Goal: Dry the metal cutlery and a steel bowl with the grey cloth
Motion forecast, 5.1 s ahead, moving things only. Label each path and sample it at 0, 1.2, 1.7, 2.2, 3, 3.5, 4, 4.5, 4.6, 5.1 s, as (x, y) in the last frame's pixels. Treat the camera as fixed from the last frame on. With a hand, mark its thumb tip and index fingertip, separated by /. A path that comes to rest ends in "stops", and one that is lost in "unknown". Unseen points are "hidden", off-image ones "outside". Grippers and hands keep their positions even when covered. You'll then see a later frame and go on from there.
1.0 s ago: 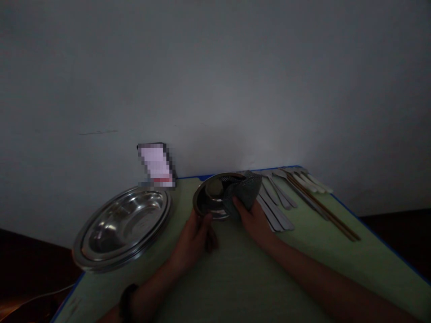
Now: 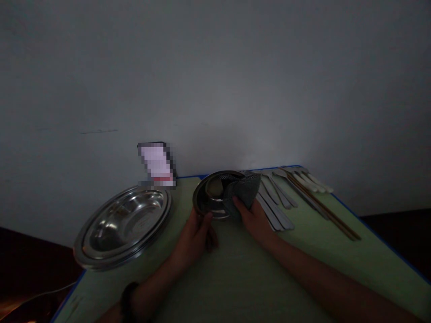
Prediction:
small steel bowl: (220, 195) (219, 195) (219, 194) (219, 194) (223, 195) (222, 195) (223, 197) (219, 205) stops
grey cloth: (242, 193) (241, 193) (241, 193) (241, 193) (241, 195) (240, 196) (242, 195) (244, 192) (245, 202) (243, 194)
left hand: (214, 212)/(212, 208) (213, 212)/(212, 207) (214, 211)/(212, 208) (213, 211)/(212, 207) (217, 220)/(213, 204) (215, 218)/(214, 206) (214, 216)/(203, 194) (205, 215)/(200, 190) (208, 218)/(204, 193) (211, 214)/(207, 193)
right hand: (234, 197)/(232, 189) (234, 196)/(232, 191) (234, 196)/(231, 192) (234, 196)/(231, 191) (236, 194)/(230, 197) (236, 194)/(230, 197) (234, 198)/(230, 196) (237, 208)/(239, 187) (236, 210)/(238, 190) (236, 199)/(232, 188)

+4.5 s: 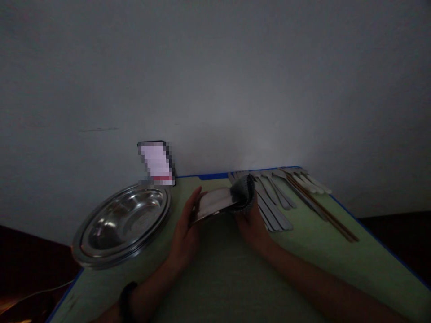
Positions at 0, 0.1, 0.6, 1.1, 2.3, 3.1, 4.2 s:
small steel bowl: (218, 205) (219, 208) (218, 206) (217, 217) (214, 207) (214, 208) (217, 204)
grey cloth: (244, 192) (244, 202) (242, 194) (237, 202) (234, 204) (230, 210) (229, 212)
left hand: (204, 215)/(200, 190) (207, 217)/(204, 192) (210, 214)/(206, 192) (203, 220)/(210, 204) (206, 208)/(202, 193) (216, 224)/(216, 212) (224, 233)/(214, 208)
right hand: (236, 207)/(239, 187) (235, 209)/(237, 190) (236, 198)/(232, 188) (228, 207)/(225, 208) (231, 200)/(226, 205) (231, 203)/(232, 193) (232, 197)/(228, 198)

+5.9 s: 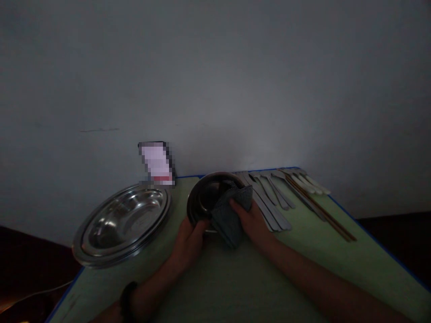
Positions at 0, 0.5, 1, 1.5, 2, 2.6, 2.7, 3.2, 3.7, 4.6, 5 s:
grey cloth: (230, 214) (231, 212) (229, 211) (229, 206) (227, 204) (233, 203) (232, 203) (236, 202) (230, 206) stops
left hand: (208, 218)/(209, 213) (209, 218)/(210, 214) (210, 216)/(212, 204) (204, 212)/(205, 208) (205, 213)/(197, 194) (211, 222)/(213, 213) (215, 222)/(213, 207) (215, 222)/(215, 212) (209, 213)/(198, 189) (222, 231)/(221, 210) (223, 225)/(212, 194)

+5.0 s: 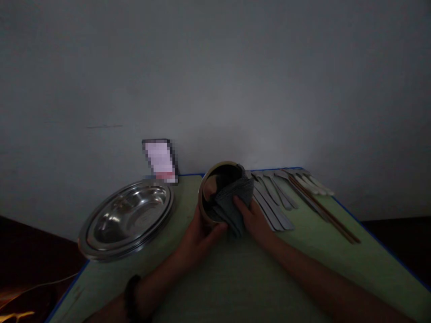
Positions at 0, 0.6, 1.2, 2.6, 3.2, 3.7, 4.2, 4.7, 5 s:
small steel bowl: (222, 194) (220, 194) (219, 193) (219, 206) (212, 191) (216, 203) (209, 206) (218, 197) (219, 204)
grey cloth: (232, 203) (232, 203) (232, 203) (234, 204) (226, 213) (232, 204) (231, 219) (233, 202) (237, 202)
left hand: (226, 223)/(215, 192) (205, 209)/(211, 203) (205, 205)/(209, 218) (235, 246)/(204, 186) (200, 205)/(194, 185) (208, 217)/(199, 184) unknown
right hand: (235, 196)/(231, 192) (235, 196)/(230, 194) (233, 198)/(230, 196) (237, 193)/(230, 192) (228, 202)/(224, 208) (233, 197)/(230, 193) (226, 209)/(222, 212) (234, 195)/(228, 198) (236, 198)/(234, 192)

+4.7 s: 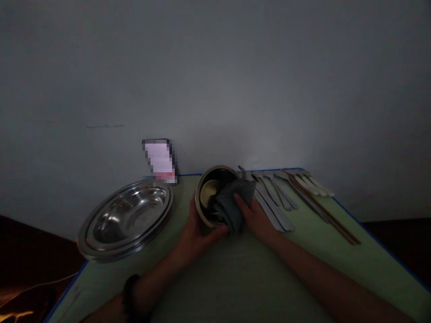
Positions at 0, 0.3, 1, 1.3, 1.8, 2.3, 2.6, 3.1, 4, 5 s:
small steel bowl: (218, 197) (219, 204) (217, 208) (219, 204) (224, 224) (213, 215) (221, 203) (212, 218) (210, 215) (214, 213)
grey cloth: (233, 203) (237, 202) (237, 206) (237, 205) (240, 208) (232, 213) (235, 208) (233, 217) (231, 213) (232, 213)
left hand: (223, 223)/(204, 188) (214, 216)/(207, 193) (207, 217)/(212, 201) (220, 224)/(220, 208) (211, 232)/(219, 199) (200, 208)/(196, 190) (220, 225)/(199, 192) (197, 220)/(203, 194) (200, 216)/(199, 188) (215, 221)/(188, 189)
right hand: (234, 195)/(228, 199) (235, 198)/(234, 193) (233, 200)/(238, 193) (238, 197)/(237, 192) (235, 204)/(239, 194) (231, 203)/(231, 197) (237, 199)/(231, 196) (229, 210)/(230, 200) (229, 207)/(228, 200) (231, 203)/(228, 199)

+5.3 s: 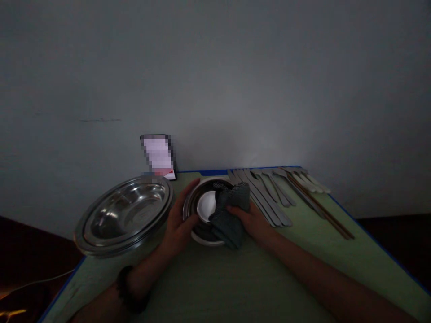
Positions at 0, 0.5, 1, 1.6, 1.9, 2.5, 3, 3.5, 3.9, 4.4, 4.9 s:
small steel bowl: (210, 211) (215, 203) (218, 204) (214, 210) (213, 211) (216, 220) (215, 206) (218, 209) (214, 205) (218, 208) (213, 209)
left hand: (202, 213)/(196, 181) (216, 218)/(193, 180) (215, 216)/(191, 182) (205, 219)/(198, 185) (205, 215)/(197, 183) (209, 219)/(203, 186) (212, 220)/(199, 183) (223, 226)/(191, 184) (213, 220)/(195, 181) (225, 228)/(190, 183) (210, 221)/(197, 181)
right hand: (227, 206)/(225, 200) (230, 199)/(228, 195) (234, 197)/(232, 193) (230, 206)/(229, 198) (229, 206)/(228, 198) (231, 204)/(232, 197) (231, 202)/(230, 198) (236, 196)/(232, 195) (230, 201)/(229, 198) (235, 197)/(231, 194) (230, 203)/(229, 199)

